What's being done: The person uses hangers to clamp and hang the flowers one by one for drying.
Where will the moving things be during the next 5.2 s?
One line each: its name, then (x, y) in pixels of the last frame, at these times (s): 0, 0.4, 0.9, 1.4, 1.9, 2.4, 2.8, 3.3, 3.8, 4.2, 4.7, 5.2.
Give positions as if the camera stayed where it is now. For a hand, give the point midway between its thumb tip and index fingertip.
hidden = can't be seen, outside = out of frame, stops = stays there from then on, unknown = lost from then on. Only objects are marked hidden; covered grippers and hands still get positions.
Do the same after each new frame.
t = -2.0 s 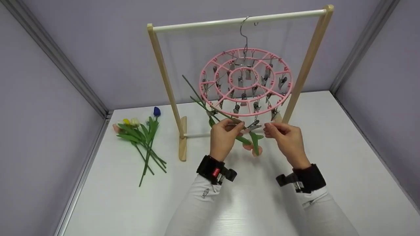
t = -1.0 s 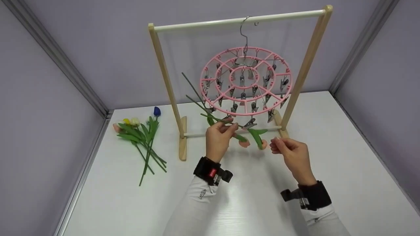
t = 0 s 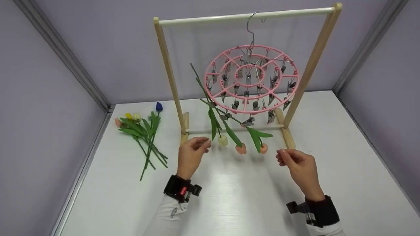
yellow tulip: (145, 136) (145, 136) (145, 136) (144, 134) (140, 128) (133, 116) (138, 118) (169, 139) (196, 149) (206, 151) (223, 159) (236, 158)
left hand: (210, 139) (169, 151) (152, 146) (155, 145) (150, 136) (141, 123) (152, 124) (183, 139) (210, 146) (220, 144) (232, 149) (242, 153)
right hand: (278, 151) (279, 163) (273, 168) (274, 171) (274, 171) (276, 173) (274, 173) (264, 170) (247, 170) (235, 168) (234, 166) (243, 166)

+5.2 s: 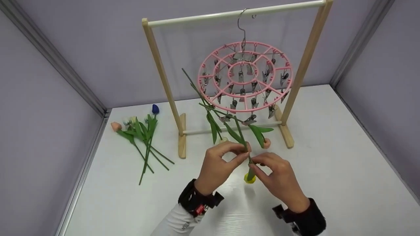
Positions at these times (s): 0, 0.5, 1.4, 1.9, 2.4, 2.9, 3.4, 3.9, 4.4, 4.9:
yellow tulip: (249, 155) (248, 164) (253, 156) (254, 141) (251, 125) (255, 122) (260, 122) (257, 123) (251, 120) (245, 120)
left hand: (249, 151) (252, 158) (254, 149) (252, 132) (254, 121) (255, 116) (259, 115) (258, 115) (252, 116) (243, 115)
right hand: (250, 164) (270, 139) (270, 112) (268, 110) (270, 109) (266, 112) (266, 112) (265, 115) (274, 119) (278, 134)

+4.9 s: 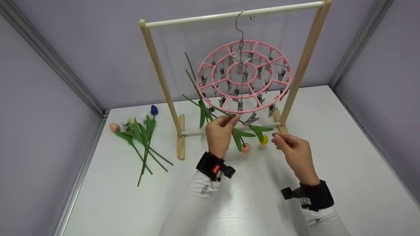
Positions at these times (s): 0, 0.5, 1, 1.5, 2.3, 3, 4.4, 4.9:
yellow tulip: (240, 121) (237, 125) (233, 124) stops
peach tulip: (133, 145) (133, 145) (133, 145) (133, 145) (133, 145) (132, 146) (133, 144) (169, 157)
left hand: (239, 115) (236, 116) (219, 117) (190, 141) (145, 164) (146, 157) (144, 141) (181, 151)
right hand: (273, 135) (275, 140) (275, 143) (275, 150) (268, 162) (265, 164) (259, 163) (250, 165)

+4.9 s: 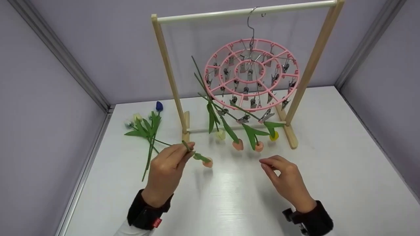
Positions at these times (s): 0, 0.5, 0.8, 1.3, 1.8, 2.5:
peach tulip: (192, 153) (228, 156) (236, 158) (244, 157) (245, 158) (249, 158)
left hand: (195, 149) (230, 152) (239, 151) (248, 155) (250, 157) (255, 157)
right hand: (261, 163) (244, 163) (238, 162) (245, 164) (292, 111) (282, 99)

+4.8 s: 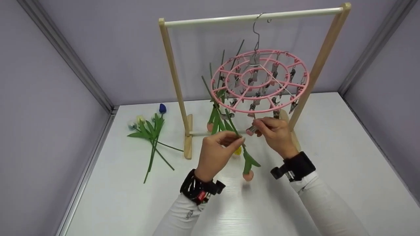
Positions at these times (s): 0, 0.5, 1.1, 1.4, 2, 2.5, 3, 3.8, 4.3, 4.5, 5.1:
peach tulip: (242, 144) (242, 133) (246, 135) (247, 136) (245, 131) (242, 125) (239, 125) stops
left hand: (244, 138) (242, 128) (245, 127) (245, 127) (244, 125) (240, 121) (235, 120) (197, 153) (164, 166) (161, 160) (166, 140)
right hand: (254, 123) (256, 124) (257, 126) (256, 126) (257, 127) (262, 133) (269, 139) (276, 160) (269, 175) (268, 179) (264, 187)

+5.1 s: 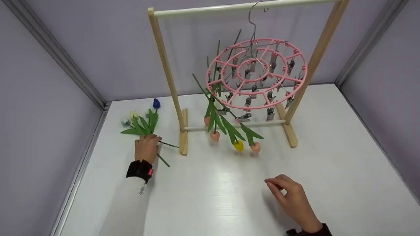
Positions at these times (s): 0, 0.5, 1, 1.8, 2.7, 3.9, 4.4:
light blue tulip: (148, 136) (143, 129) (142, 137) (190, 155) (224, 160) (225, 161) (225, 151)
left hand: (161, 140) (154, 128) (147, 124) (200, 148) (230, 154) (235, 154) (233, 139)
right hand: (266, 181) (269, 182) (266, 178) (247, 178) (234, 169) (267, 112) (266, 111)

